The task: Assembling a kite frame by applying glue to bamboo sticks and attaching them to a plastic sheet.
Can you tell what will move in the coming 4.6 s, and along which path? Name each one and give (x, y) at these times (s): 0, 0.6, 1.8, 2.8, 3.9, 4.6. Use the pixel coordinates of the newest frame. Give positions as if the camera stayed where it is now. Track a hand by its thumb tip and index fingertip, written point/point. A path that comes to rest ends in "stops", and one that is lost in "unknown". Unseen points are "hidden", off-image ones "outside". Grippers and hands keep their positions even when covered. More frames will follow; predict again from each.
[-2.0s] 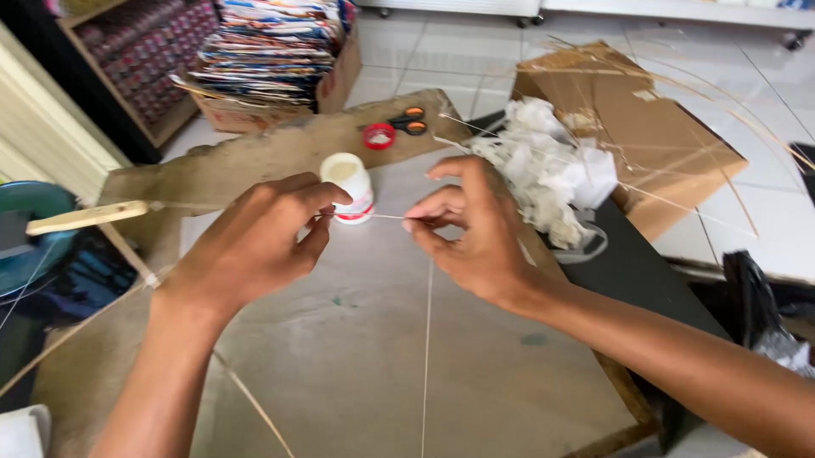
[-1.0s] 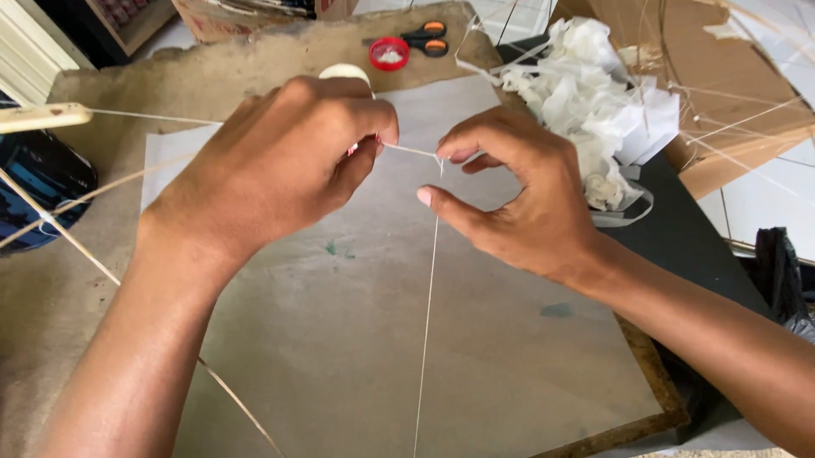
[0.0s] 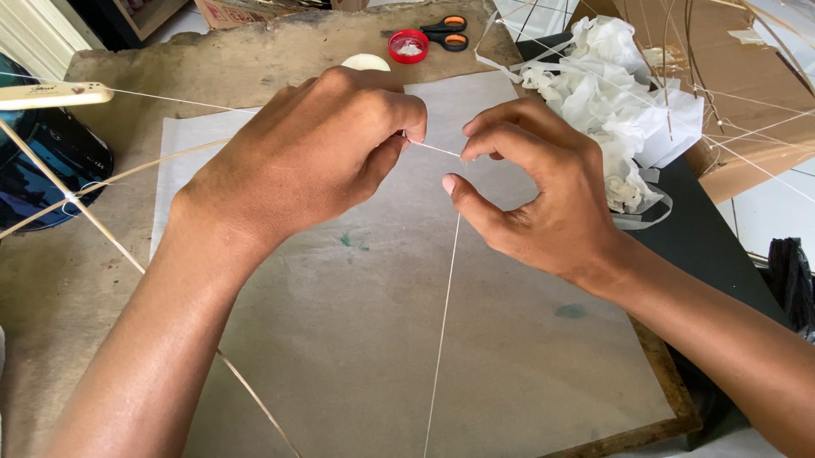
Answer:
bamboo kite frame with string: (222, 355) (218, 360) (214, 359) (210, 360) stops
right hand: (450, 173)/(464, 159) (440, 193)/(449, 152) (456, 189)/(462, 159) (450, 201)/(438, 156) (449, 193)/(461, 169) (448, 204)/(440, 157)

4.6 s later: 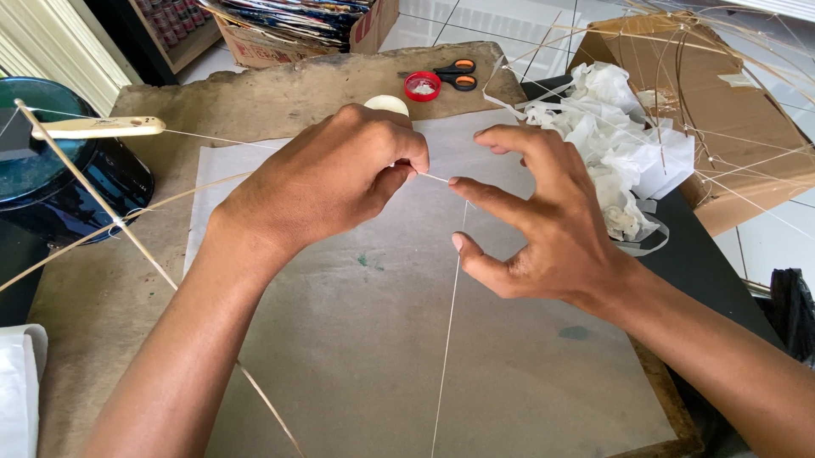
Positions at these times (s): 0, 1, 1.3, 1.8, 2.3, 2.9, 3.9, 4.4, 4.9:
bamboo kite frame with string: (241, 366) (283, 364) (290, 351) (296, 328) (304, 304) (325, 278) (370, 277) (423, 260) (441, 264)
left hand: (398, 166)/(422, 177) (437, 182)/(440, 193) (439, 190)/(456, 170) (433, 157)/(449, 143) (198, 182)/(217, 154) (207, 168)/(228, 150) (268, 164)/(283, 157) (296, 182)/(286, 158) (269, 147)/(273, 136)
right hand: (460, 229)/(454, 188) (474, 192)/(492, 153) (486, 189)/(501, 147) (498, 179)/(514, 140) (527, 164)/(545, 116) (519, 172)/(526, 124) (365, 138)/(343, 133) (436, 127)/(416, 118) (474, 143)/(441, 119)

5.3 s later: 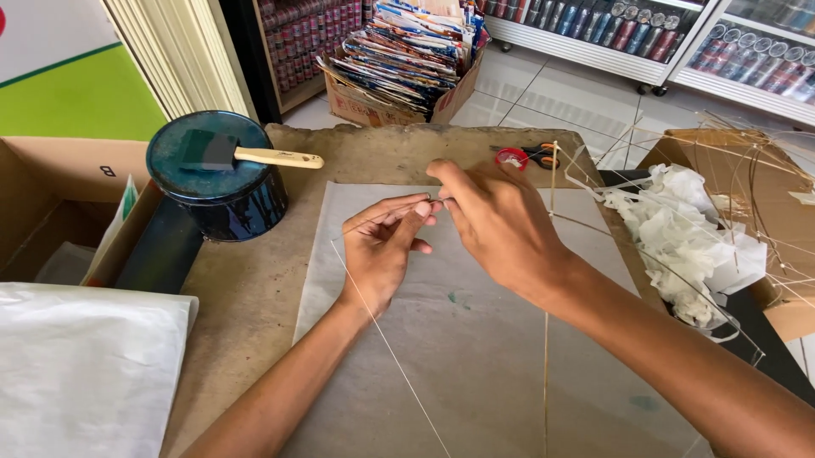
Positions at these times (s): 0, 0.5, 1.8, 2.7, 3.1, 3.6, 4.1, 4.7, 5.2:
bamboo kite frame with string: (548, 324) (555, 328) (558, 358) (556, 355) (558, 351) stops
left hand: (429, 203)/(430, 192) (415, 201)/(415, 188) (428, 207)/(431, 202) (423, 208)/(432, 209) (421, 210)/(429, 210) (421, 212)/(429, 206) (424, 211)/(430, 206) (422, 210)/(431, 206) (421, 214)/(429, 220)
right hand: (454, 204)/(434, 182) (490, 197)/(463, 163) (479, 151)/(485, 192) (424, 203)/(393, 208) (422, 201)/(394, 210) (422, 218)/(396, 214) (435, 222)/(407, 212) (444, 234)/(409, 211) (434, 244)/(393, 213)

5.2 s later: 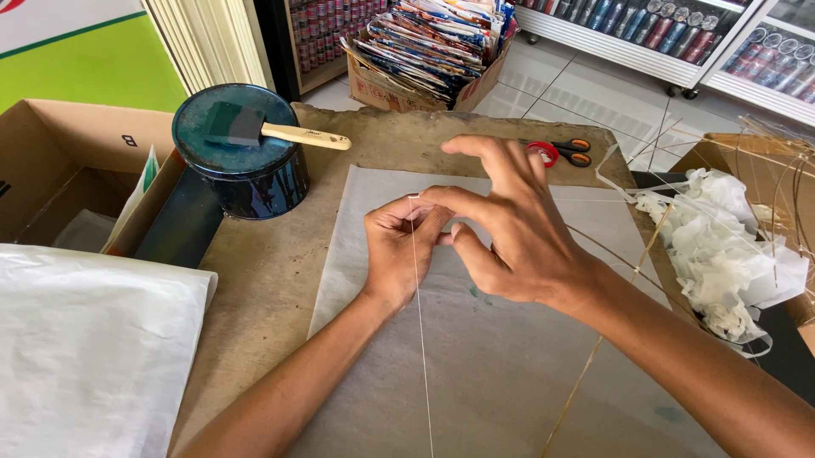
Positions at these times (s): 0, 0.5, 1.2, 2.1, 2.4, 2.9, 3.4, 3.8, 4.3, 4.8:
bamboo kite frame with string: (591, 356) (589, 356) (582, 361) (579, 360) (579, 362) (579, 364) (579, 363) (578, 367) (574, 369) (586, 364)
white glue jar with red label: (494, 195) (494, 195) (494, 195) (494, 195) (494, 195) (494, 195) (494, 195) (494, 195) (494, 195) (566, 196)
right hand: (466, 236)/(424, 201) (467, 238)/(438, 199) (455, 237)/(420, 189) (472, 238)/(441, 207) (458, 241)/(423, 196) (467, 231)/(440, 187) (472, 221)/(447, 190) (542, 170)/(522, 164) (542, 184)/(528, 182) (531, 188)/(544, 144)

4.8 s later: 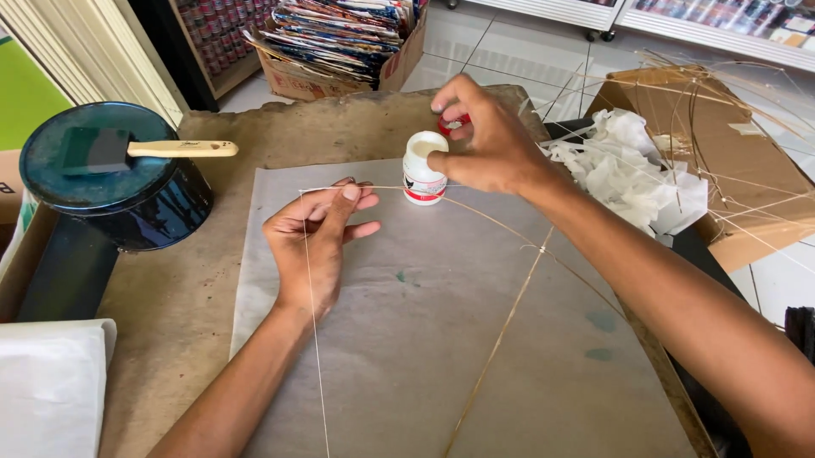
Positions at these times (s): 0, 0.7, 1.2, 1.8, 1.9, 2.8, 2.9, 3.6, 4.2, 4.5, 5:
bamboo kite frame with string: (506, 328) (499, 319) (485, 299) (465, 309) (469, 302) (434, 310) (444, 314) (472, 321) (577, 295) (530, 297) (510, 270)
white glue jar with red label: (424, 169) (396, 125) (385, 112) (392, 117) stops
left hand: (354, 190)/(360, 192) (348, 189)/(355, 192) (323, 180)/(332, 183) (287, 167)/(294, 175) (291, 166)/(287, 143) (442, 164)/(446, 143) (446, 167)/(445, 144) (387, 97)/(382, 86) (381, 92)/(397, 92) (354, 149)/(370, 142) (330, 147)/(346, 139)
right hand: (432, 161)/(436, 112) (384, 137)/(404, 49) (380, 102)/(389, 33) (407, 179)/(395, 111) (416, 160)/(401, 82) (341, 103)/outside (330, 101)/outside outside outside (496, 172)/(483, 109) (467, 221)/(449, 195)

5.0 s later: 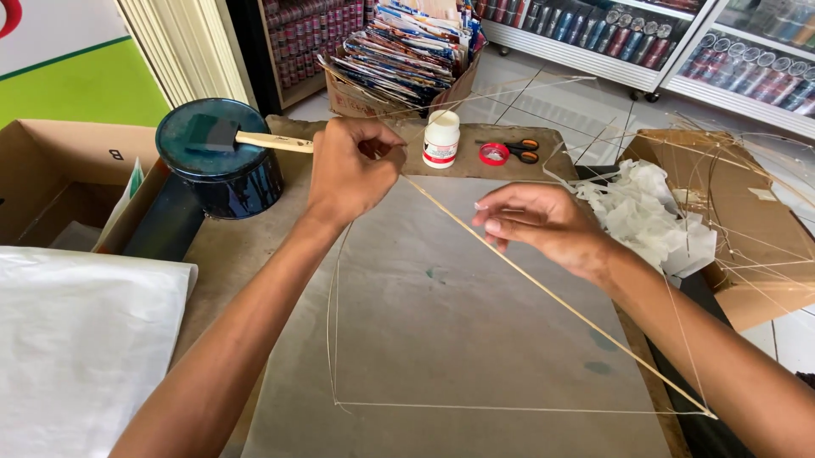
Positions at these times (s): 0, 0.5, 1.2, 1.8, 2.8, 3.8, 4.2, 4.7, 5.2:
bamboo kite frame with string: (522, 272) (505, 267) (475, 252) (472, 255) (501, 305) (491, 294) stops
left hand: (393, 153)/(406, 149) (376, 161)/(389, 162) (397, 176)/(407, 176) (402, 184)/(414, 186) (413, 210)/(425, 209) (390, 223)/(400, 226) stops
right hand: (491, 229)/(479, 207) (598, 214)/(601, 194) (442, 235)/(434, 215) (451, 242)/(454, 226) (459, 267)/(461, 246) (462, 267)/(454, 246) (459, 271)/(447, 250) (450, 272)/(444, 251) (445, 264)/(436, 237)

